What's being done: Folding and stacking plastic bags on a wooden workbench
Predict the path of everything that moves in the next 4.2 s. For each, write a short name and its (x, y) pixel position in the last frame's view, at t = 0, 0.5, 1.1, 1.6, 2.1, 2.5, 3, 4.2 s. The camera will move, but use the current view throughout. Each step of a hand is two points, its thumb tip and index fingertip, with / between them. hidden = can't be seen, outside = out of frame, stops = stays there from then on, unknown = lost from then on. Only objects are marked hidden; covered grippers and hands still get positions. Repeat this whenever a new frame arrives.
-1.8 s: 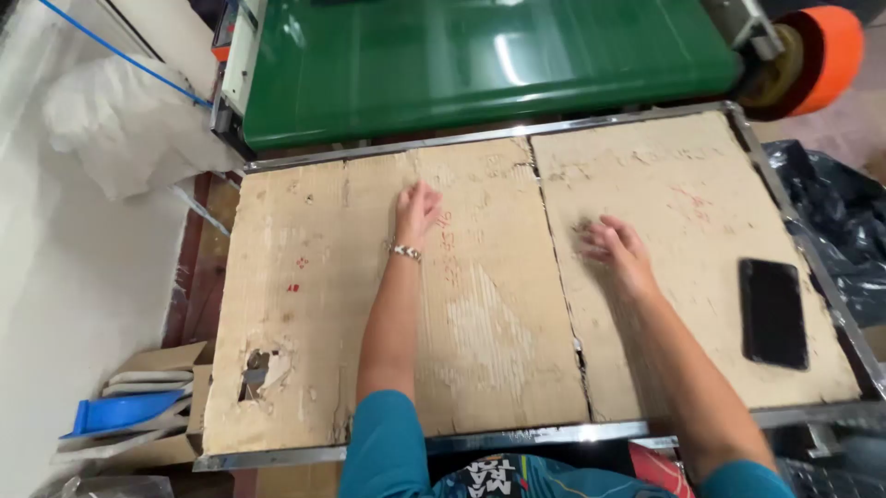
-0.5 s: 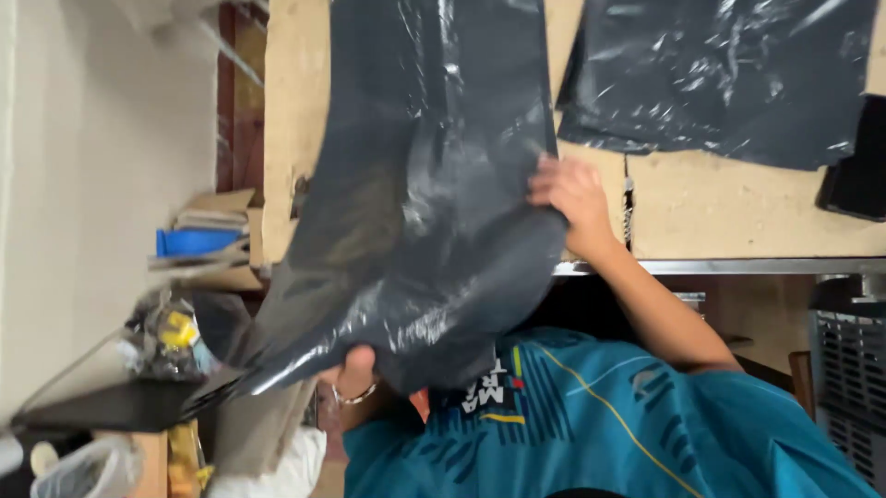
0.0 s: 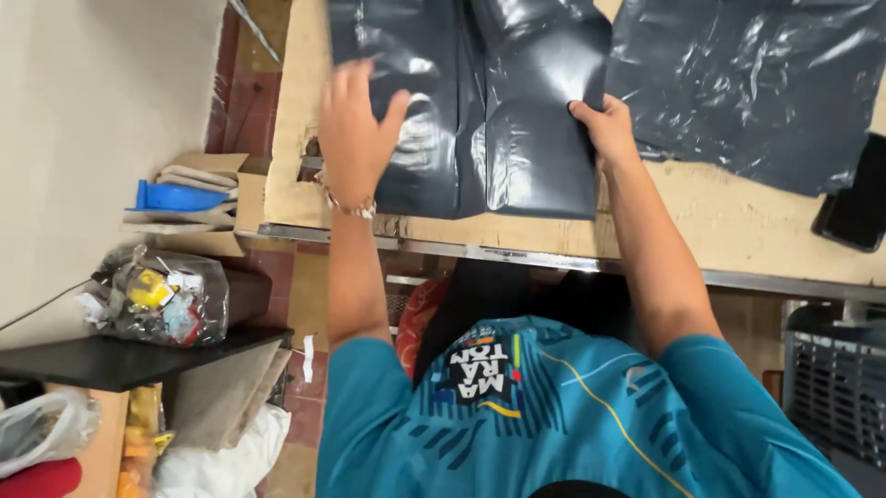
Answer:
dark gray plastic bag: (471, 104) (479, 101) (467, 118) (469, 112) (467, 89) (465, 87) (461, 158) (523, 200)
left hand: (407, 97)/(370, 70) (383, 181)/(371, 185) (355, 193)/(360, 187) (370, 205)/(350, 201) (477, 104)/(457, 64) (448, 78)/(447, 86) (345, 102)/(360, 101) (471, 201)/(482, 203)
right hand: (569, 105)/(578, 102) (564, 187)/(601, 150) (575, 177)/(593, 154) (570, 203)/(589, 181) (547, 15)/outside (544, 5)/outside (567, 197)/(550, 190) (499, 286)/(478, 267)

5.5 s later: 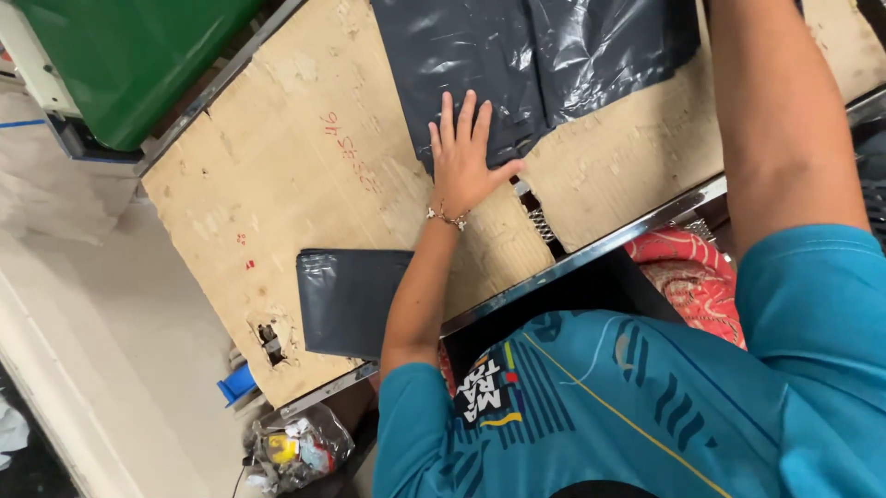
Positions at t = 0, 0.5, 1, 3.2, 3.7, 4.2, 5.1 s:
dark gray plastic bag: (533, 55) (507, 49) (505, 80) (523, 85) (539, 125) (524, 126) (562, 142)
left hand: (529, 165)/(488, 103) (520, 163)/(473, 103) (422, 244)/(429, 224) (325, 79)/(301, 59) (376, 184)/(383, 172) (463, 237)/(459, 226) (542, 270)/(527, 264)

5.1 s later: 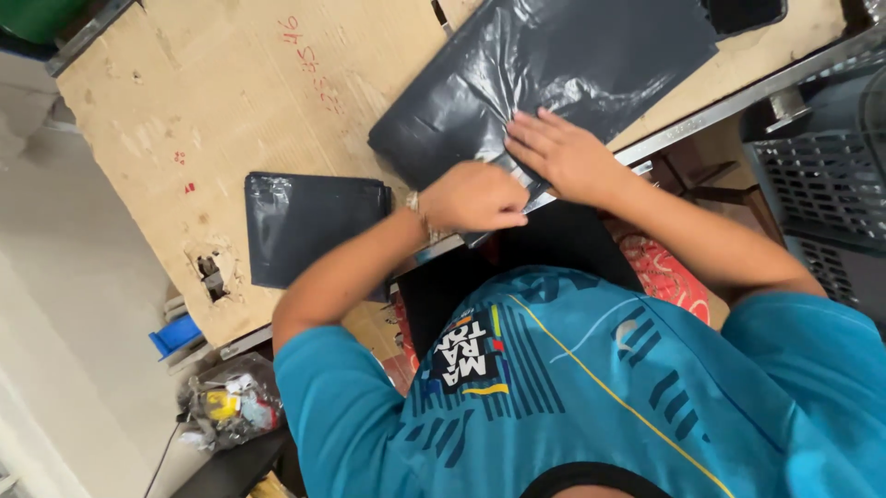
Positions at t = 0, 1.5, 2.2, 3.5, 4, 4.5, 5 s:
dark gray plastic bag: (310, 224) (345, 246) (316, 230) hidden hidden hidden hidden
dark gray plastic bag: (547, 90) (268, 262) (269, 241) outside outside outside outside
right hand: (546, 182)/(507, 144) (359, 211)/(356, 185) (363, 307)/(325, 287) outside outside outside outside

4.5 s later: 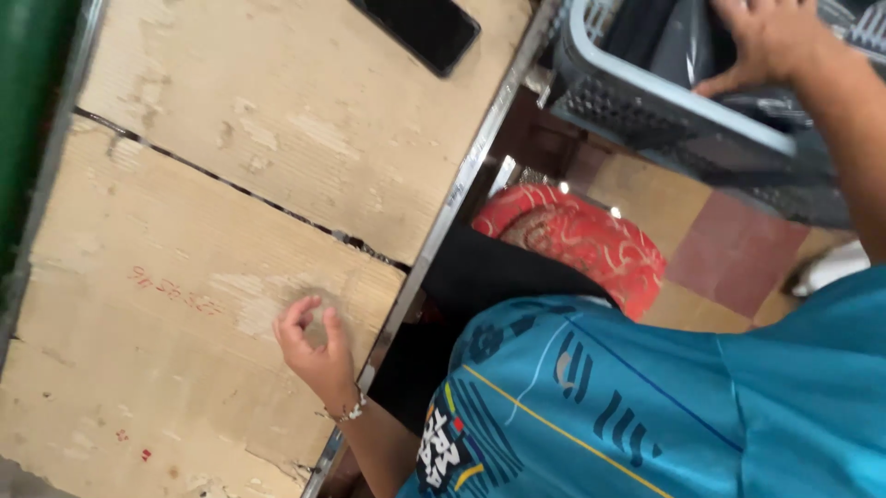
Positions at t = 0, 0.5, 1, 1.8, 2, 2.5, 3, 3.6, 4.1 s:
dark gray plastic bag: (720, 55) (755, 43) (741, 70) hidden hidden hidden hidden hidden hidden
dark gray plastic bag: hidden hidden hidden hidden hidden hidden hidden outside (221, 424)
dark gray plastic bag: hidden hidden hidden hidden hidden hidden hidden (20, 38) (284, 319)
left hand: (325, 307)/(312, 300) (327, 307)/(319, 298) (248, 316)/(243, 314) (242, 324)/(241, 327) (237, 328)/(238, 330) (250, 318)/(251, 320) (10, 305)/(36, 285) (0, 355)/(27, 343) (318, 494)/(322, 491)
right hand: (699, 100)/outside (696, 74)/outside (358, 218)/(355, 202) (276, 262)/(267, 255) (273, 262)/(266, 255) (271, 262)/(271, 254) (102, 108)/(122, 97) (147, 64)/(176, 69) (301, 287)/(299, 293)

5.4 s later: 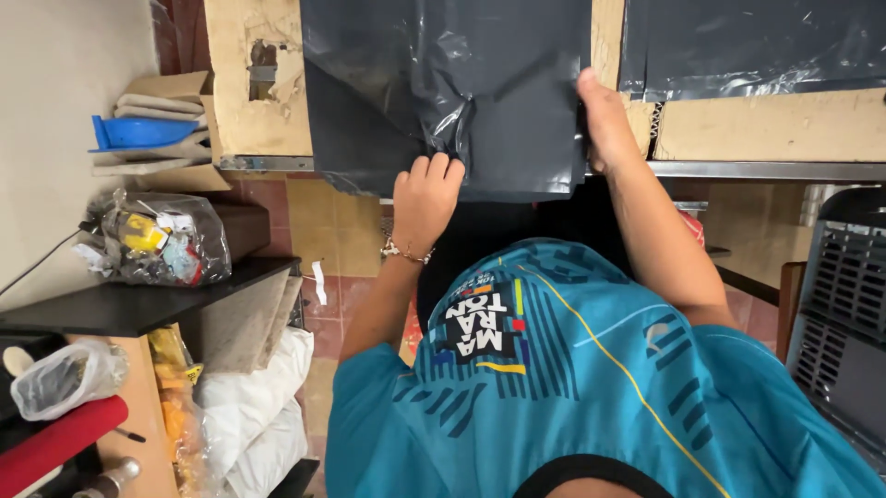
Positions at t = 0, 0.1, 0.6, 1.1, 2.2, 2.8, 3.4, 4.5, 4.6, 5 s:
dark gray plastic bag: (446, 90) (444, 92) (440, 92) (419, 14) (532, 300) outside outside outside outside (436, 72)
left hand: (447, 168)/(451, 181) (452, 167)/(452, 181) (425, 187)/(402, 181) (324, 150)/(304, 163) (176, 382)/(291, 299) (316, 29)/(311, 29) (351, 134)/(339, 134) outside outside (286, 28)/(296, 26)
right hand: (578, 73)/(565, 104) (554, 96)/(555, 106) (557, 116)/(578, 82) (541, 120)/(543, 75) (788, 222)/(788, 169) outside outside outside unknown

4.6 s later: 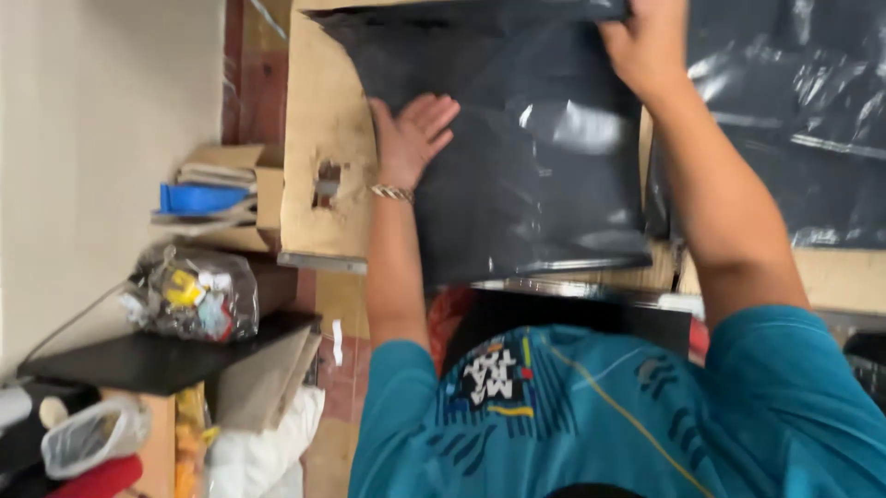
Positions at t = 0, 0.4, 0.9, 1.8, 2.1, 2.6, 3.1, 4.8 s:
dark gray plastic bag: (512, 145) (503, 220) (502, 237) (519, 241) (512, 237) stops
dark gray plastic bag: (789, 118) (789, 118) (789, 118) (789, 118) (829, 115) outside (884, 111) outside
left hand: (370, 104)/(435, 97) (362, 159)/(366, 149) (427, 294)/(425, 292) (452, 201)/(440, 189) (618, 142)/(629, 105) (828, 137)/(824, 131) (863, 253)/(839, 245) (677, 254)/(712, 238)

